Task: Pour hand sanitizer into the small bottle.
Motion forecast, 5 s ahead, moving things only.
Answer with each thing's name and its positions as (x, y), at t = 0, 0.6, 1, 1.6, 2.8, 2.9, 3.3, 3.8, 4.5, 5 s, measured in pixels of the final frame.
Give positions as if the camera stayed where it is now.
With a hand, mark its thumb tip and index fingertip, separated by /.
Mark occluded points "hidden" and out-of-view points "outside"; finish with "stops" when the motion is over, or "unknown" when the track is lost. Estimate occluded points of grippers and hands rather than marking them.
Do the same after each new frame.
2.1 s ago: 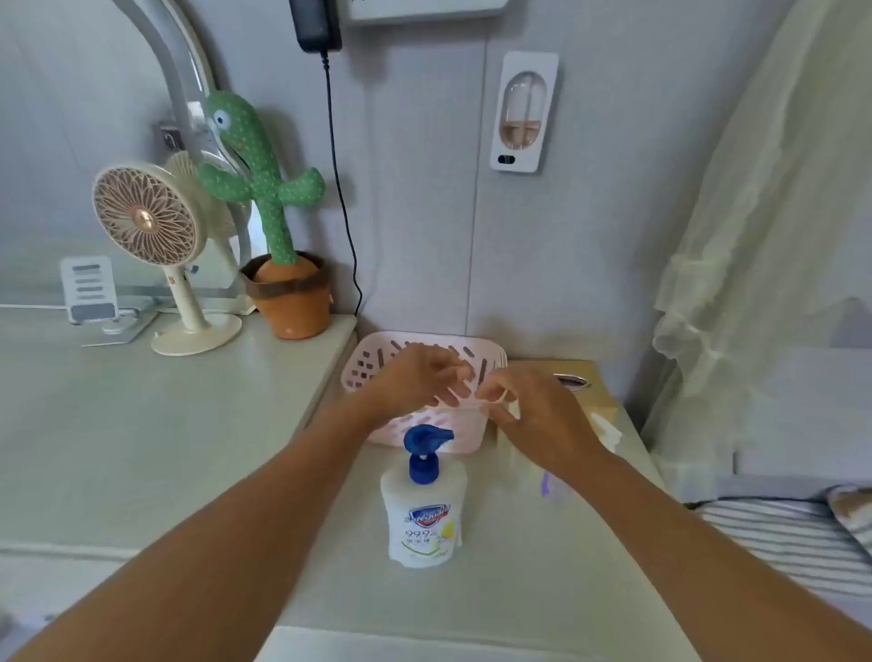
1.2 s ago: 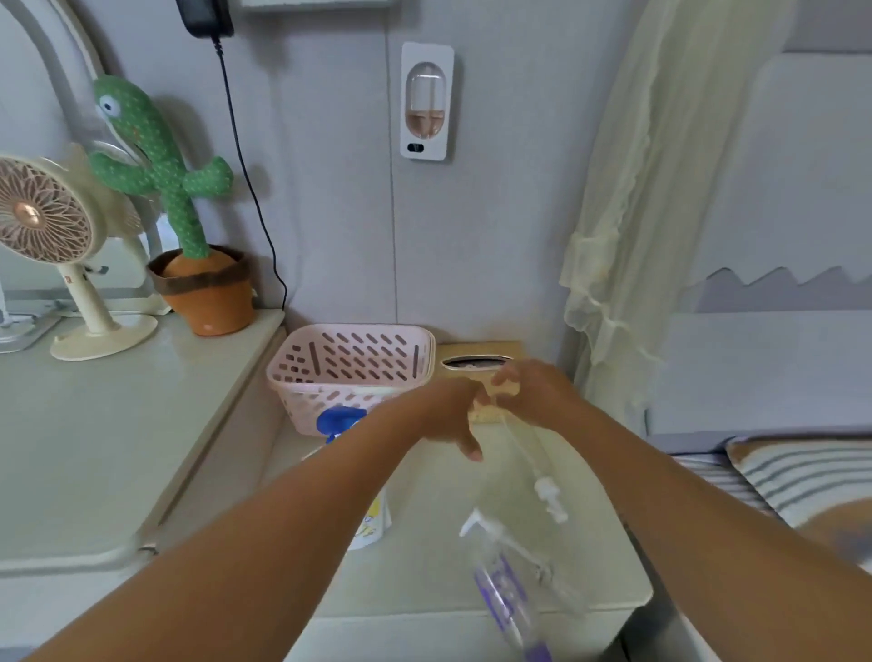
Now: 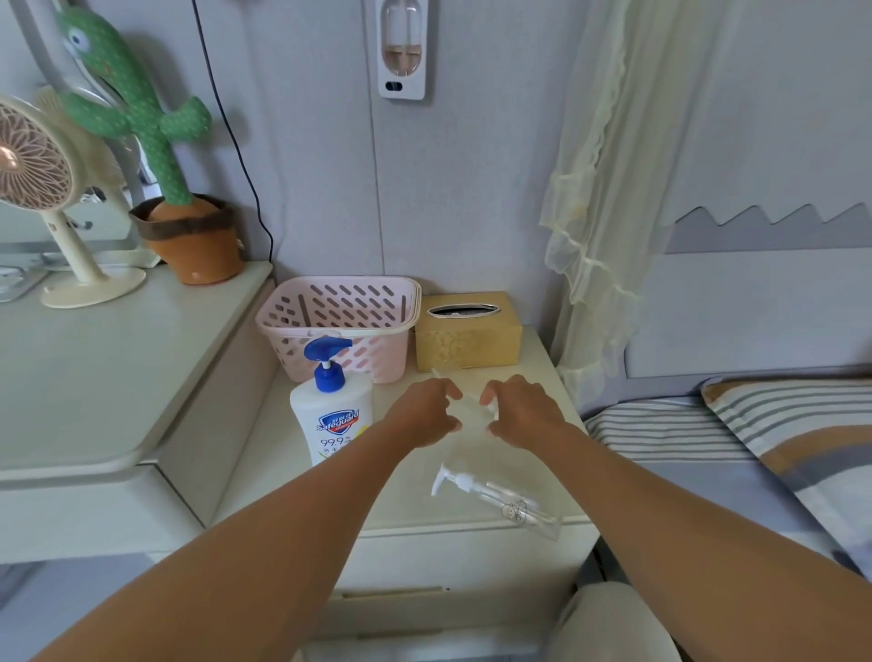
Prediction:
left hand: (460, 420)/(458, 391) (428, 447)/(437, 429) (429, 456)/(429, 446) outside outside outside outside outside outside outside
right hand: (488, 420)/(482, 396) (455, 473)/(478, 463) (445, 455)/(447, 439) outside outside outside outside outside outside outside

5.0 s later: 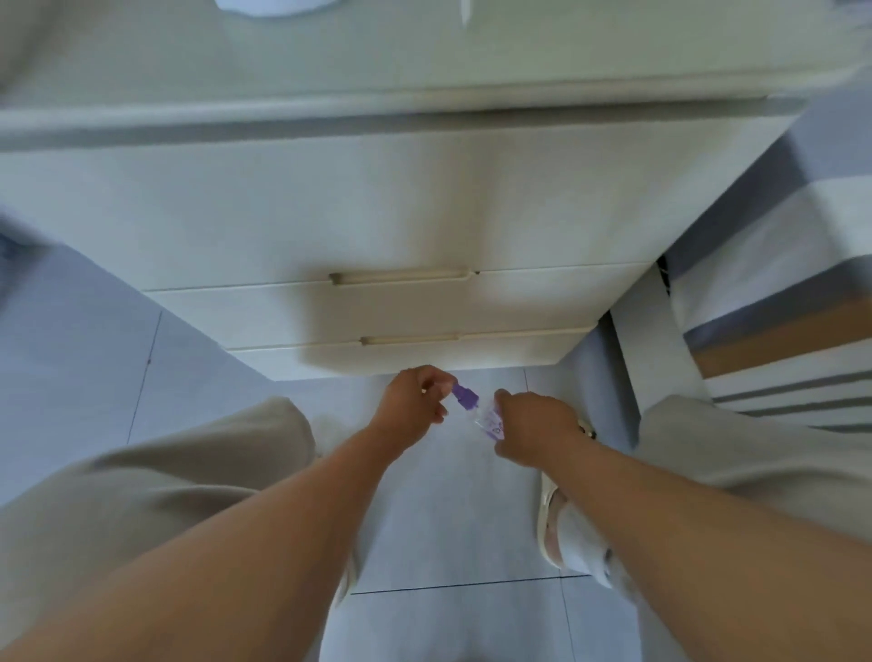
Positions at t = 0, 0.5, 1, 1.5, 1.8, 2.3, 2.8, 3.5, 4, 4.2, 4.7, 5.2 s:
small purple spray bottle: (484, 415) (502, 388) hidden hidden hidden hidden hidden hidden hidden hidden hidden hidden
white pump head with tube: (466, 11) (466, 11) (466, 11) (466, 11) (466, 11) (466, 11) (466, 11) (466, 11) outside outside outside outside
left hand: (439, 383)/(451, 385) (445, 341)/(451, 343) outside unknown
right hand: (501, 430)/(503, 404) (510, 399)/(512, 365) (508, 151)/(571, 159) outside outside outside outside outside outside outside outside outside

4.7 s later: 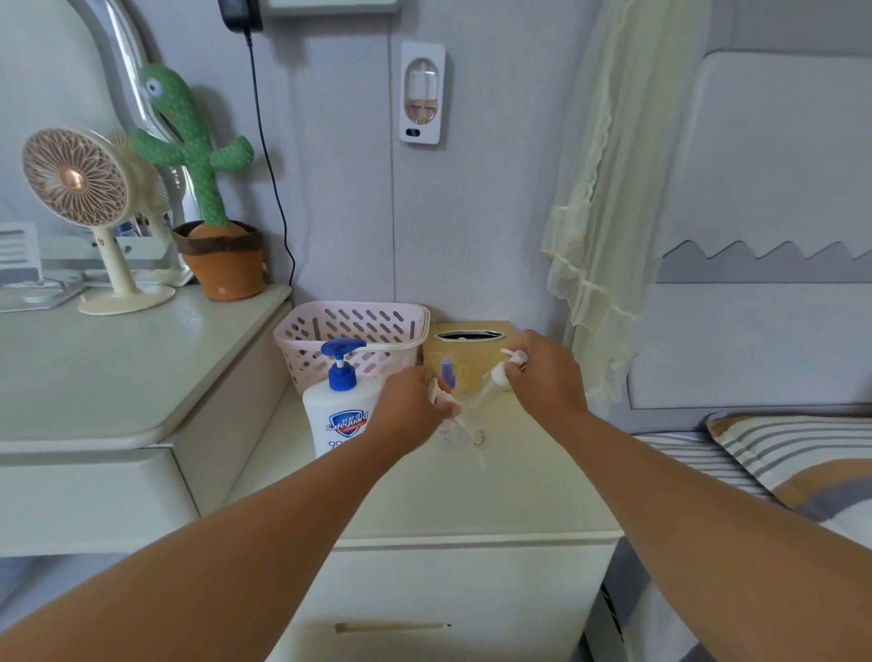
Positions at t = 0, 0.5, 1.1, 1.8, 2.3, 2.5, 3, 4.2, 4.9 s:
tall clear bottle with white pump: (481, 396) (490, 395) (500, 377) stops
small clear bottle with printed logo: (471, 431) (451, 438) (458, 438) (436, 412) (416, 384) (403, 387) (406, 423) (398, 436) (320, 480)
white pump head with tube: (439, 394) (438, 386) (444, 384) (473, 334) (467, 331) (459, 332) (431, 335) (438, 347) (422, 430)
left hand: (458, 402)/(449, 391) (449, 397)/(443, 380) (457, 394)/(453, 376) (460, 362)/(460, 360) (447, 382)/(413, 372) (443, 376)/(422, 407) (433, 389)/(425, 409) (420, 440)/(405, 418) (338, 493)/(330, 467)
right hand: (516, 356)/(513, 350) (498, 332)/(493, 320) (497, 342)/(518, 311) (433, 373)/(445, 356) (430, 316)/(446, 350) (424, 316)/(436, 357) (431, 336)/(418, 338) (408, 355)/(415, 341) (409, 440)/(398, 429)

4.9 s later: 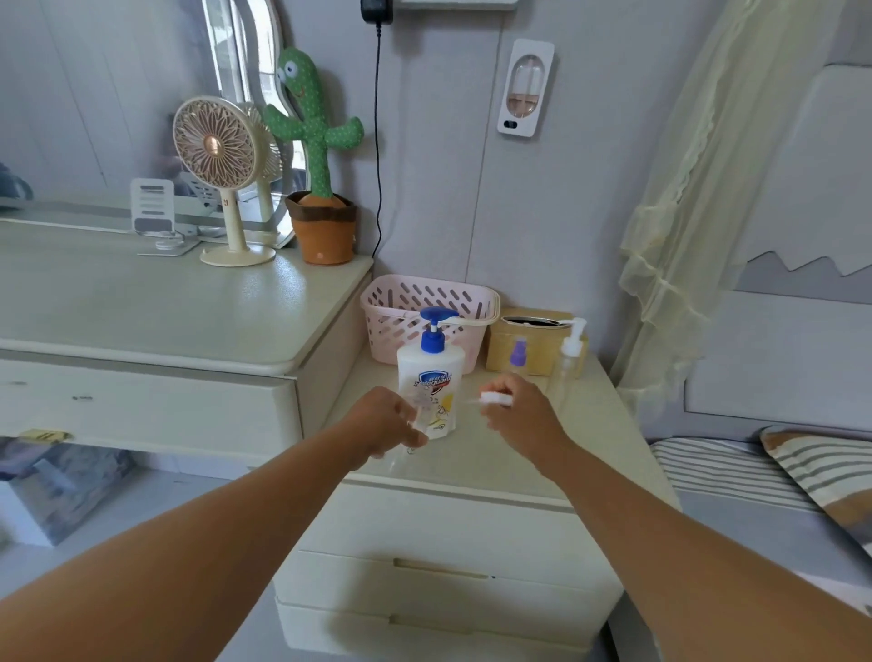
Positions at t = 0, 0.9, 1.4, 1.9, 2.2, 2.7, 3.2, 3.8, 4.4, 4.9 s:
small clear bottle with printed logo: (413, 424) (439, 430) (472, 402) (499, 352) (488, 347) (485, 337) (485, 333) (483, 351) stops
white pump head with tube: (495, 399) (479, 426) (472, 439) stops
left hand: (426, 439)/(415, 417) (455, 433)/(439, 418) (478, 389)/(468, 403) (439, 296)/(436, 297) (444, 299)/(447, 304) (439, 280)/(440, 285) (437, 304)/(436, 288) (455, 288)/(440, 302) (440, 302)/(436, 296) (448, 291)/(437, 300)
right hand: (488, 403)/(479, 392) (469, 416)/(463, 393) (456, 417)/(472, 384) (499, 368)/(499, 340) (492, 357)/(490, 328) (498, 350)/(489, 318) (496, 348)/(487, 316) (481, 357)/(484, 332) stops

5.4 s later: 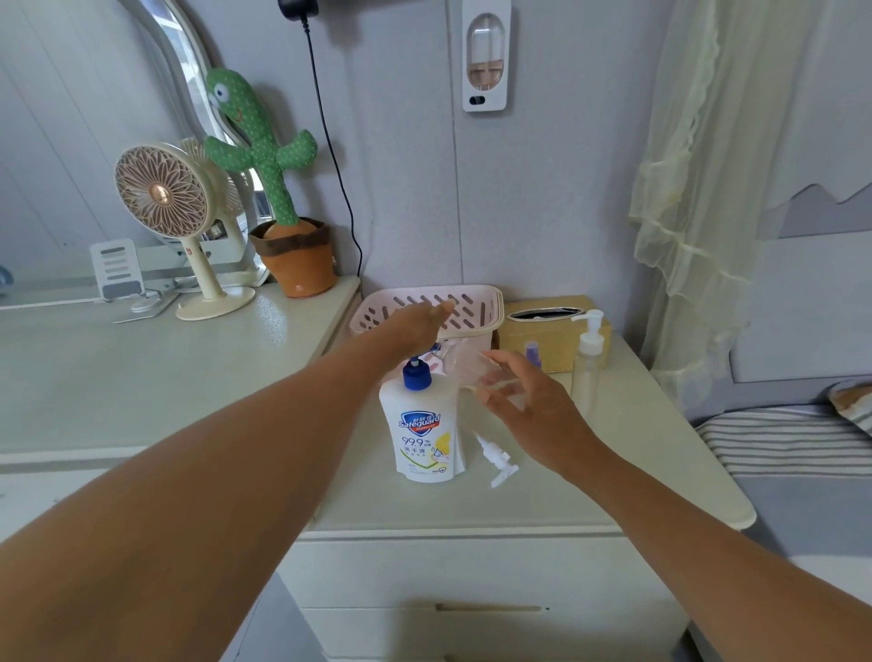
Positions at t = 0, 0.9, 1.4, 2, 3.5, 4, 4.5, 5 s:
small clear bottle with printed logo: (484, 373) (484, 382) (480, 383) (480, 388) (473, 394) (474, 389) stops
left hand: (447, 301)/(435, 322) (438, 316)/(437, 316) (438, 319)/(436, 318) (437, 319)/(445, 302) (439, 313)/(431, 293) (432, 315)/(430, 292) (436, 312)/(435, 290) (429, 318)/(432, 291)
right hand: (478, 385)/(480, 352) (476, 394)/(479, 360) (476, 399)/(479, 363) (474, 401)/(478, 367) (463, 406)/(471, 373) (467, 410)/(478, 372) stops

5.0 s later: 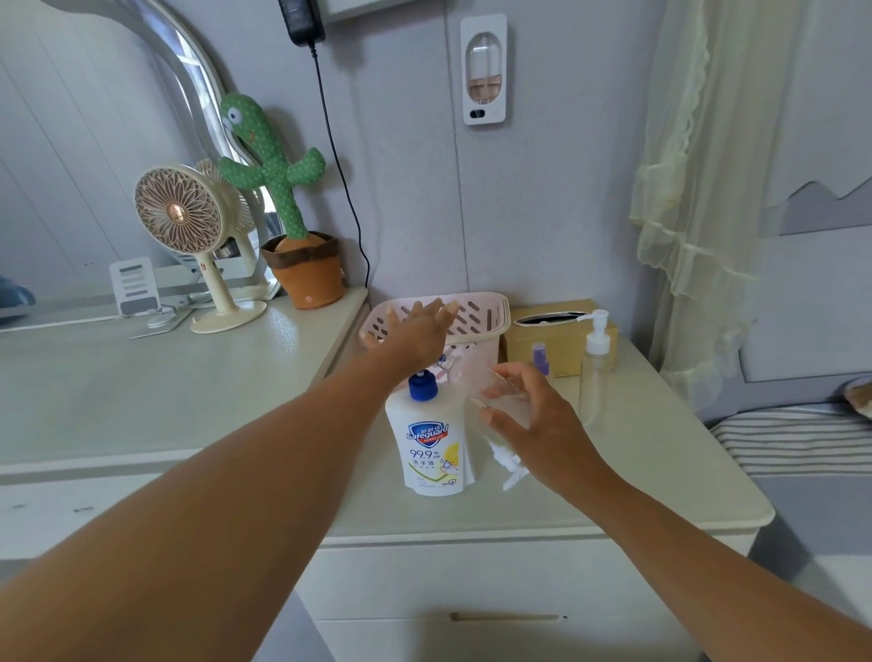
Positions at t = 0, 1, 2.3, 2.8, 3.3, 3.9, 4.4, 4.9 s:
left hand: (437, 322)/(439, 296) (437, 319)/(443, 296) (451, 310)/(447, 306) (445, 316)/(445, 300) (452, 310)/(443, 307) (440, 315)/(441, 304) (445, 320)/(446, 288) (449, 320)/(443, 297)

